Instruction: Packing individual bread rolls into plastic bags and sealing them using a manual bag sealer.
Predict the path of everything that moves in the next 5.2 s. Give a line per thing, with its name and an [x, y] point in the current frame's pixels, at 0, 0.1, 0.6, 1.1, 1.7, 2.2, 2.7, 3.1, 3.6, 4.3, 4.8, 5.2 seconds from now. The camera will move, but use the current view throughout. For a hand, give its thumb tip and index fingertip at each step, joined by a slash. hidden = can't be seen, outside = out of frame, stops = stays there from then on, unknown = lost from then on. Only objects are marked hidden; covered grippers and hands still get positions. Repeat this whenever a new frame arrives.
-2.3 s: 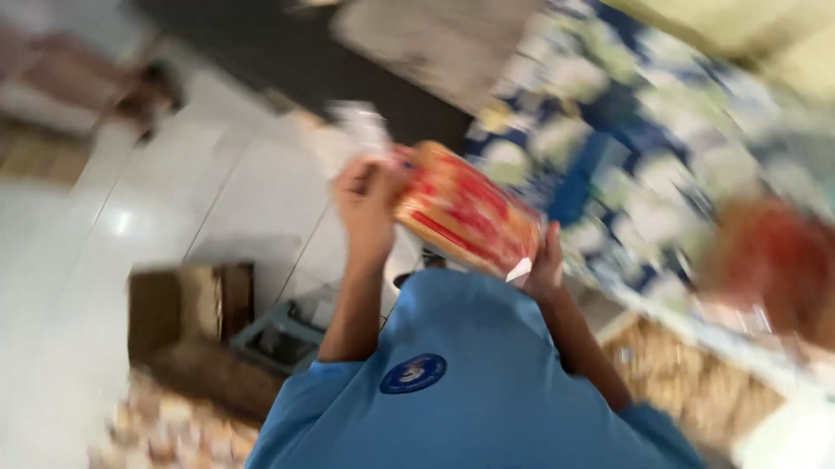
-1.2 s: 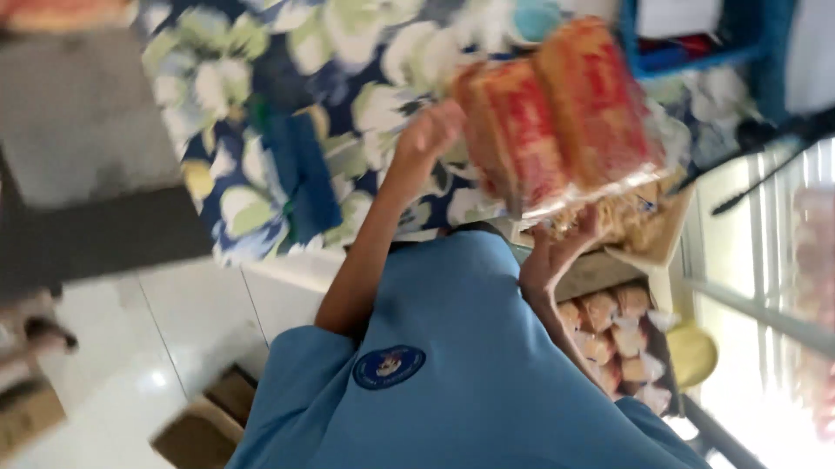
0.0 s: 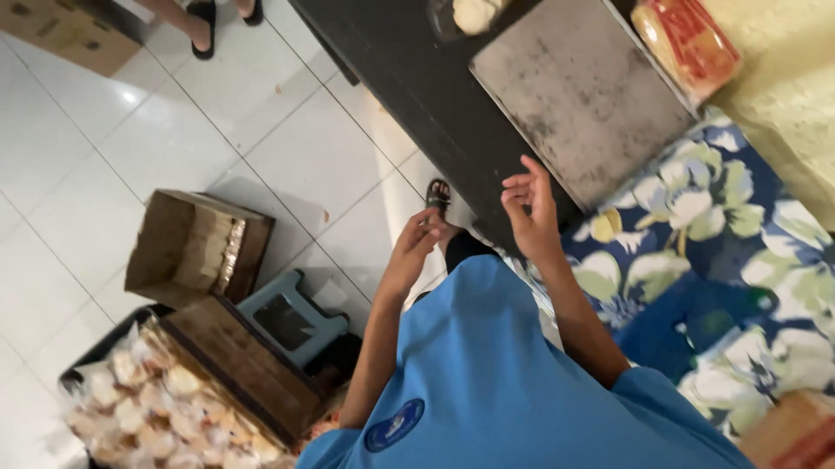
bread loaf in red-printed plastic bag: [480, 13] [480, 13] [480, 13] [483, 2] outside outside outside outside outside outside outside outside
left hand: [434, 228]/[433, 208] [433, 191]/[432, 176] [387, 71]/[394, 67] [419, 39]/[424, 63] outside outside outside outside outside [451, 12]/outside outside [435, 0]/outside
right hand: [506, 193]/[523, 157] [498, 158]/[514, 126] [470, 41]/[476, 58] [436, 73]/[430, 72] outside/[384, 1] outside outside outside outside outside outside outside

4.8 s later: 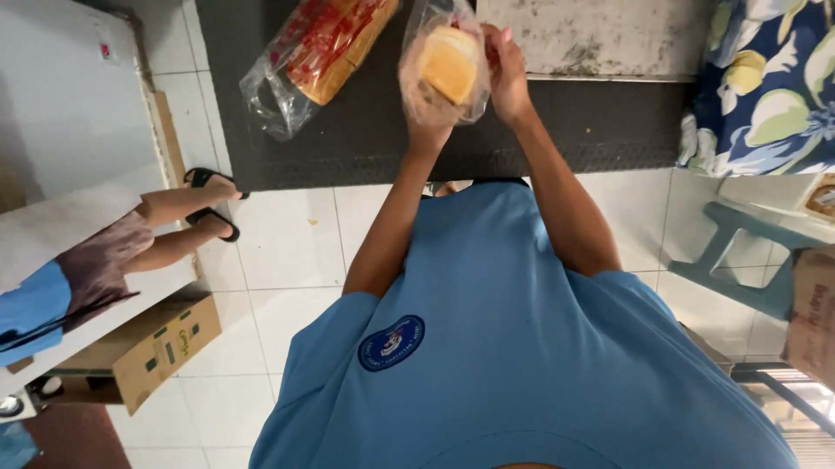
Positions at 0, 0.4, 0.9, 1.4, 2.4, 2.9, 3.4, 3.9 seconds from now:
bread loaf in red-printed plastic bag: [446, 65] [452, 70] [436, 69] [472, 84] outside outside outside outside
left hand: [475, 91]/[415, 43] [478, 97]/[424, 49] [465, 112]/[410, 61] [539, 143]/[524, 60] outside [828, 108]/outside outside outside
right hand: [506, 42]/[457, 28] [514, 56]/[456, 23] [507, 54]/[462, 35] [514, 80]/[513, 52] outside outside outside outside

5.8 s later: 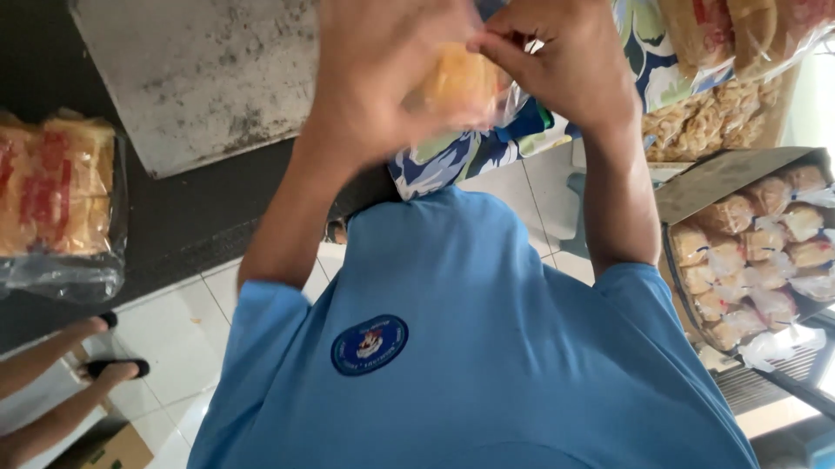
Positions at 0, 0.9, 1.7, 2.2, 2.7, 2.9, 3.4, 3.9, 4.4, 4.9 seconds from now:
bread loaf in red-printed plastic bag: [459, 81] [431, 85] [434, 95] [429, 122] [410, 105] [416, 98] [388, 109] [386, 165] [355, 268] [325, 304]
right hand: [465, 37]/[489, 46] [469, 142]/outside [398, 77]/[402, 69] [356, 98]/[393, 58] [458, 46]/[435, 26] [445, 87]/[417, 69] [391, 125]/[367, 60] [391, 97]/[376, 100] [310, 263]/[297, 253] [285, 312]/[285, 315]

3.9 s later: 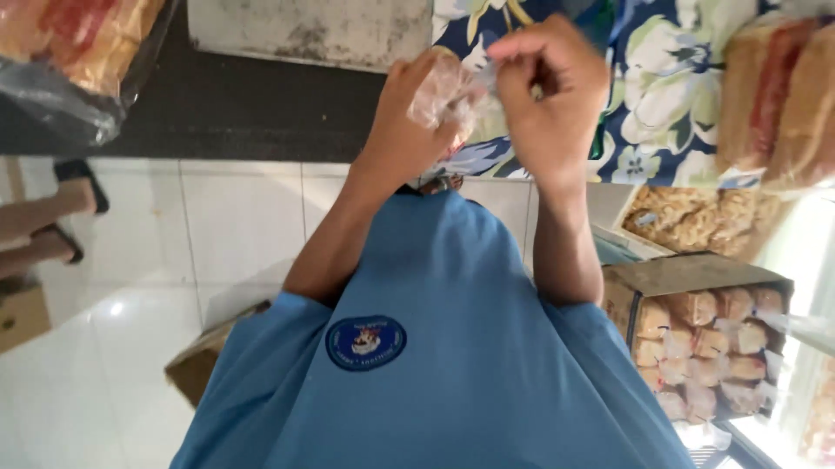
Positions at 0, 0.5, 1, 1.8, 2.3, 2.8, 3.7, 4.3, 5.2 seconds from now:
bread loaf in red-printed plastic bag: [450, 120] [379, 205] [331, 230] [334, 265] [321, 191] [374, 236] [526, 73] [509, 77] [533, 63]
left hand: [450, 111]/[452, 63] [410, 166]/[397, 147] [361, 200]/[350, 182] [361, 234]/[361, 230] [305, 184]/[316, 137] [381, 208]/[373, 209] [609, 93]/[600, 103] [590, 79]/[579, 95] [487, 83]/[484, 57]
right hand: [499, 51]/[488, 46] [358, 175]/[347, 162] [300, 218]/[299, 221] [341, 239]/[342, 233] [319, 165]/[351, 196] [381, 200]/[412, 214] [634, 86]/[640, 99] [605, 95]/[618, 115] [712, 125]/[697, 105]

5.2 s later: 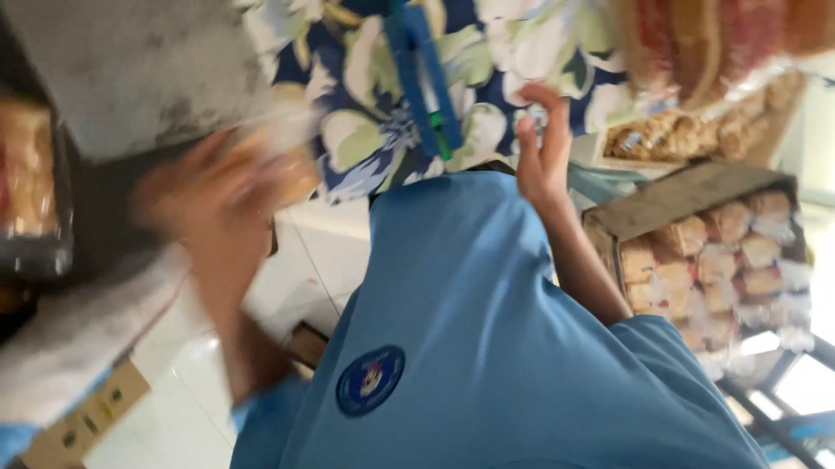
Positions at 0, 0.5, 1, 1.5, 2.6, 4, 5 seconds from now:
bread loaf in red-printed plastic bag: [261, 163] [534, 84] [732, 48] outside stops
bread loaf in red-printed plastic bag: hidden hidden hidden hidden outside [113, 91] [244, 156]
left hand: [243, 187]/[228, 164] outside outside outside outside [135, 159]/[136, 162] [239, 125]/[154, 110]
right hand: [525, 118]/[520, 90] [561, 104]/[501, 86] [799, 72]/[779, 43] [757, 42]/[822, 17] [134, 274]/[144, 274] [134, 174]/[129, 166] [274, 123]/[263, 110]

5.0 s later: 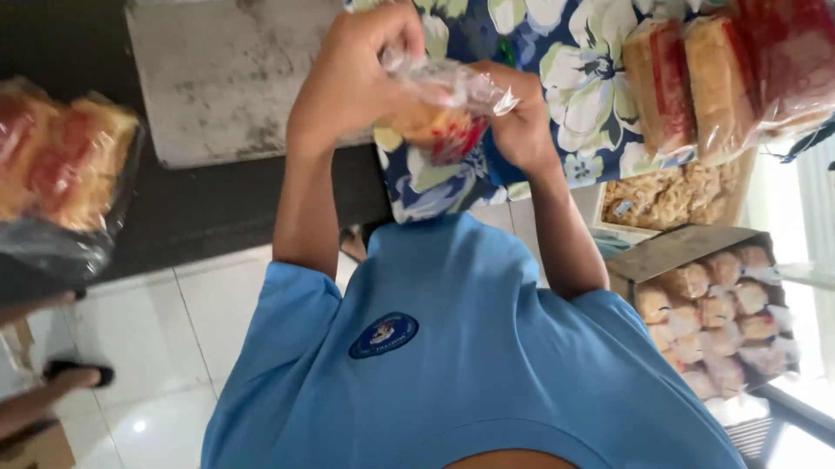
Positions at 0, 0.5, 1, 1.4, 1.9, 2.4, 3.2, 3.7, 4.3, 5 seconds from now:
bread loaf in red-printed plastic bag: [440, 120] [495, 125] [494, 123] [508, 135] [513, 131] [506, 138] [489, 127] [476, 127] [493, 149] [479, 156]
left hand: [453, 91]/[402, 67] [508, 159]/[460, 138] [484, 111]/[482, 88] [483, 86]/[479, 89] [487, 105]/[464, 118] [516, 167]/[474, 92] [457, 107]/[465, 107] [442, 118]/[450, 100] [500, 118]/[497, 114] [494, 120]/[487, 130]
right hand: [478, 94]/[452, 91] [532, 96]/[540, 114] [520, 90]/[542, 95] [533, 93]/[535, 87] [545, 107]/[548, 90] [533, 104]/[525, 108] [561, 138]/[556, 74] [511, 153]/[500, 84] [488, 130]/[498, 112] unknown

